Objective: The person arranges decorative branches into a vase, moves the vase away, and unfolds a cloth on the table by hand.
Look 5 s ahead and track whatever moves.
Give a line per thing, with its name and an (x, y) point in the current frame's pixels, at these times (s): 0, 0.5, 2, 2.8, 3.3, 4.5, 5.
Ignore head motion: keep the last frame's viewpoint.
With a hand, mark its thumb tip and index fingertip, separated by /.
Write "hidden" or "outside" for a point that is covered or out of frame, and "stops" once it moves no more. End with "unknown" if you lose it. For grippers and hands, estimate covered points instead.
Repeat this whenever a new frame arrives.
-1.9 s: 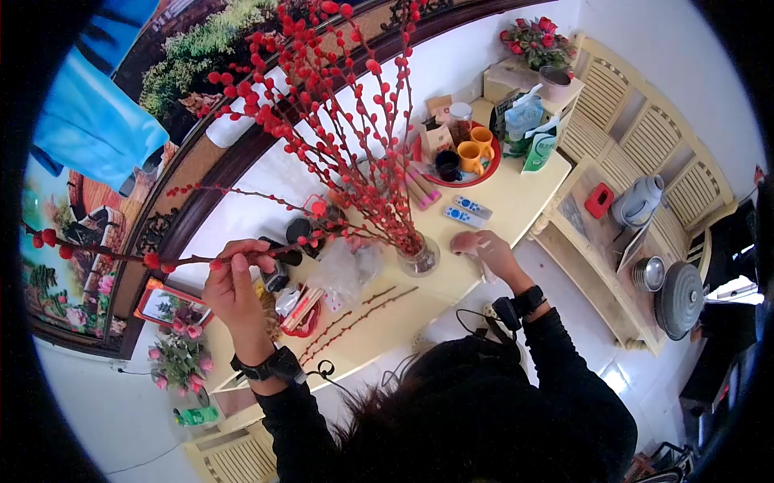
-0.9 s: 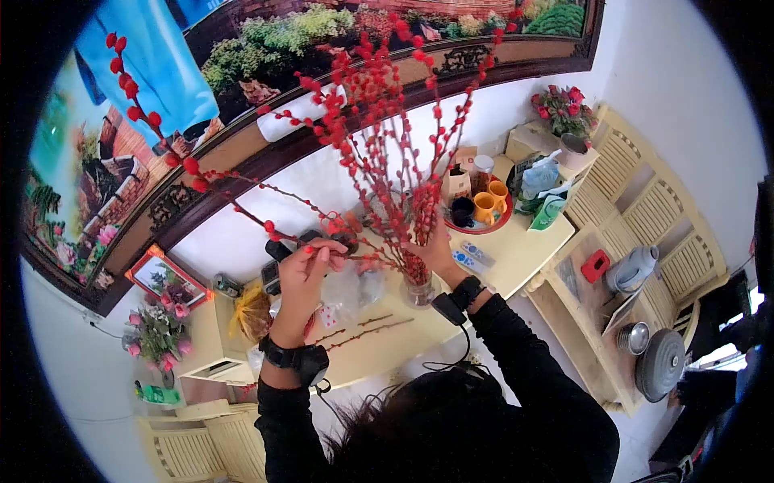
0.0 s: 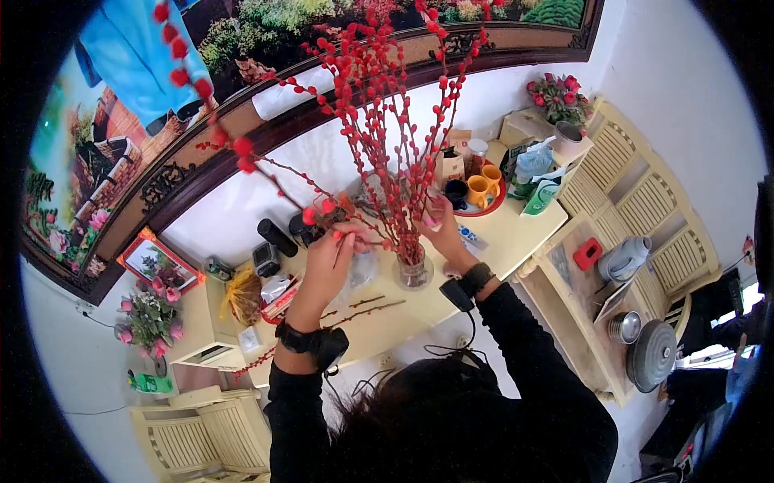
single long red-budded willow branch: (242, 151) (217, 167) (206, 157) (344, 104) (346, 106) (315, 118) (281, 122)
left hand: (352, 234)/(360, 231) (341, 238)/(350, 238) (320, 218)/(334, 221) (377, 199)/(381, 191) (381, 203)/(387, 200) (362, 199)/(368, 199) (356, 203)/(364, 202)
right hand: (418, 223)/(438, 196) (418, 256)/(417, 251) (406, 256)/(413, 254) (403, 253)/(409, 252) (406, 254)/(414, 254) (413, 232)/(405, 236) (436, 223)/(414, 232)

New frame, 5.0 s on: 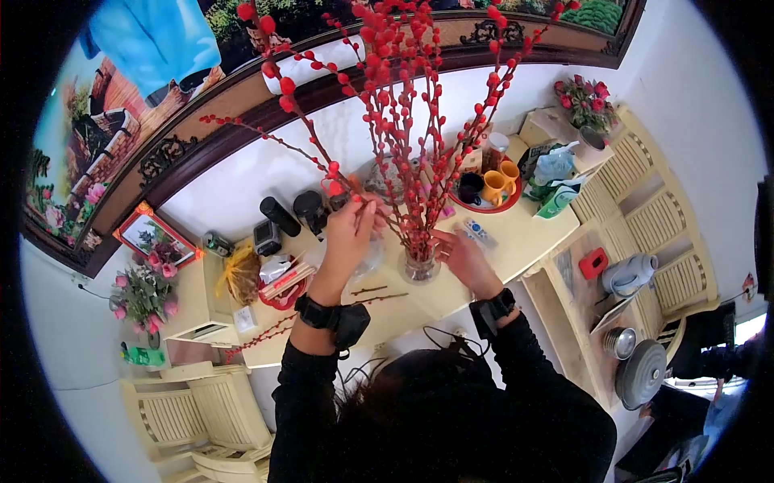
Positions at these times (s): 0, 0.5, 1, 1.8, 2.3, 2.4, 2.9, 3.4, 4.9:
single long red-budded willow branch: (293, 103) (315, 103) (341, 104) (300, 114) (273, 267) (297, 226) (589, 144) (602, 226) (578, 225)
bunch of red-budded willow branches: (414, 139) (413, 139) (412, 142) (419, 131) (419, 131) (419, 131) (419, 131) (405, 144) (397, 122)
left hand: (373, 204)/(382, 203) (384, 211)/(390, 210) (387, 212)/(392, 211) (400, 261)/(394, 241) (418, 259)/(407, 242) (421, 264)/(408, 249) (401, 277)/(392, 265) (422, 242)/(410, 238) (419, 229)/(414, 226)
right hand: (455, 229)/(431, 234) (413, 240)/(418, 238) (413, 243)/(419, 243) (427, 245)/(427, 238) (437, 256)/(433, 244) (449, 244)/(445, 232) (493, 210)/(493, 203) (513, 226)/(519, 220) (483, 229)/(485, 227)

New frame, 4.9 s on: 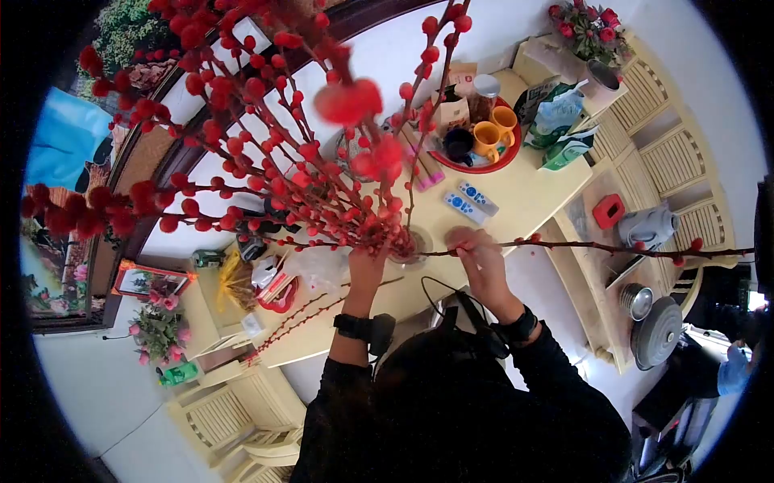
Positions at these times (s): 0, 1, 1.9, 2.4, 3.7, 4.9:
bunch of red-budded willow branches: (296, 157) (307, 152) (327, 148) (330, 147) (350, 139) (344, 153)
left hand: (387, 242)/(382, 237) (390, 243)/(382, 230) (390, 240)/(378, 229) (391, 238)/(380, 226) (393, 239)/(378, 217) (397, 249)/(393, 232)
right hand: (463, 251)/(465, 250) (446, 255)/(451, 255) (437, 260)/(440, 255) (437, 259)/(438, 254) (404, 272)/(409, 266) (458, 267)/(465, 261)

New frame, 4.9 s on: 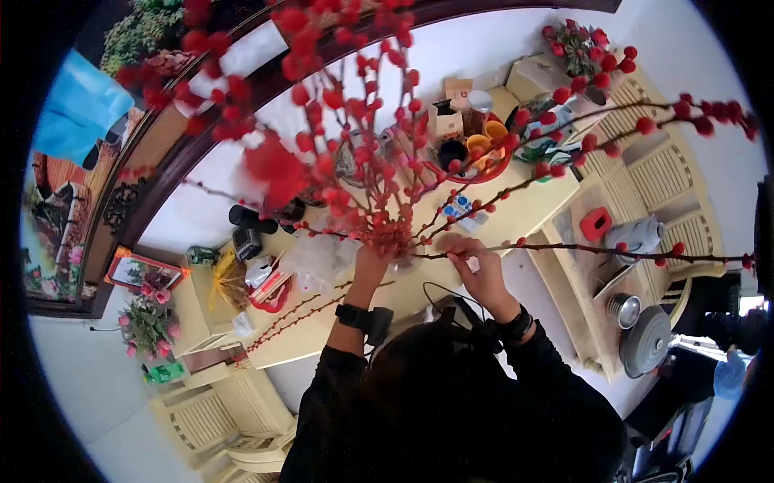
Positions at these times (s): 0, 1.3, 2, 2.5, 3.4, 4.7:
single long red-budded willow branch: (580, 248) (537, 134) (514, 121) (514, 123) (540, 133) (538, 140)
bunch of red-budded willow branches: (357, 145) (374, 138) (360, 130) (356, 133) (367, 138) (368, 137)
left hand: (393, 245)/(390, 230) (400, 254)/(369, 202) (399, 236)/(382, 206) (397, 239)/(381, 213) (393, 233)/(367, 201) (393, 229)/(382, 206)
right hand: (452, 257)/(458, 252) (422, 239)/(417, 215) (412, 239)/(403, 208) (413, 243)/(415, 206) (422, 239)/(416, 214) (438, 234)/(437, 225)

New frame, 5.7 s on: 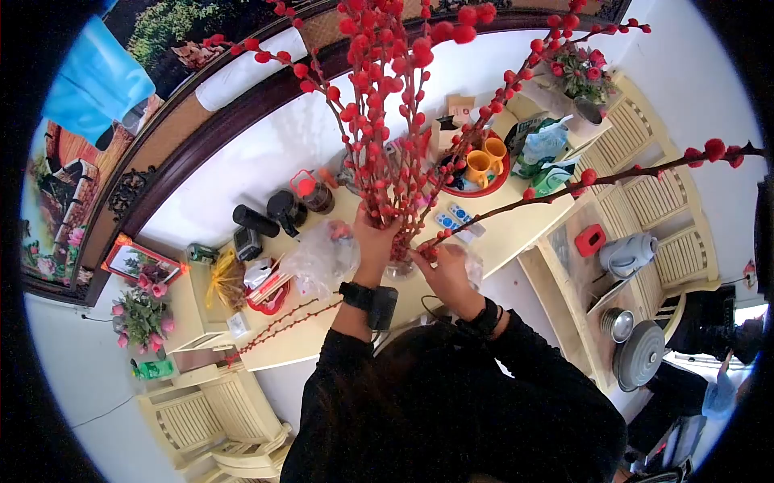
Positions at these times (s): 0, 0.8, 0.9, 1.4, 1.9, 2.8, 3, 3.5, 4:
single long red-budded willow branch: (580, 184) (583, 240) (583, 240) (599, 186) (578, 171) (490, 144) (521, 149) (496, 151) (477, 125)
bunch of red-budded willow branches: (387, 133) (387, 130) (374, 133) (354, 130) (358, 121) (361, 125) (359, 128) (355, 133) (357, 137)
right hand: (416, 254)/(424, 244) (442, 261)/(449, 255) (444, 263)/(450, 258) (444, 247)/(449, 241) (432, 246)/(437, 239) (430, 241)/(425, 222) (432, 241)/(433, 223) (430, 243)/(432, 232) (428, 240)/(429, 232)

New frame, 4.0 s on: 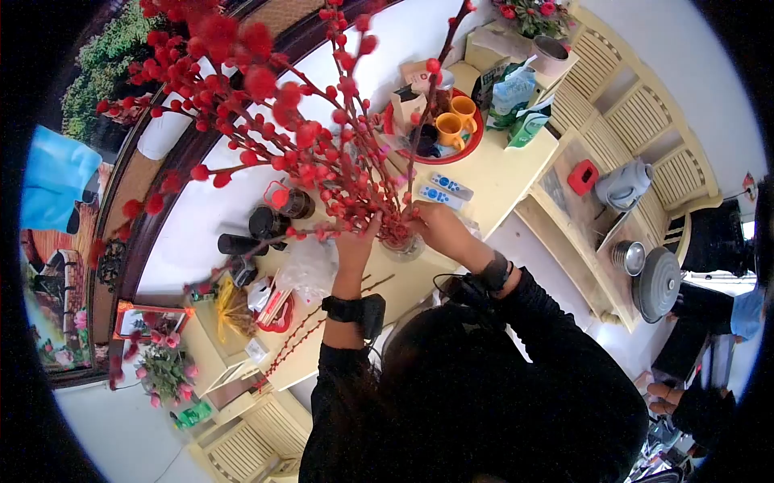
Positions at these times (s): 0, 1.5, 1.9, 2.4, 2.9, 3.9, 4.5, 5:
single long red-budded willow branch: (431, 91) (425, 98) (411, 107) (414, 107) (447, 100) (440, 82) (370, 80) (195, 160)
left hand: (378, 213)/(359, 199) (376, 215)/(358, 202) (375, 213)/(360, 203) (376, 214)/(359, 202) (378, 228)/(352, 207) (412, 237)/(404, 235) (410, 230)/(401, 230) (391, 240)/(385, 244)
right hand: (410, 228)/(408, 219) (409, 229)/(404, 222) (402, 238)/(401, 226) (403, 235)/(401, 225) (413, 232)/(411, 215) (414, 245)/(413, 216) (400, 247)/(405, 224) (398, 250)/(407, 223)

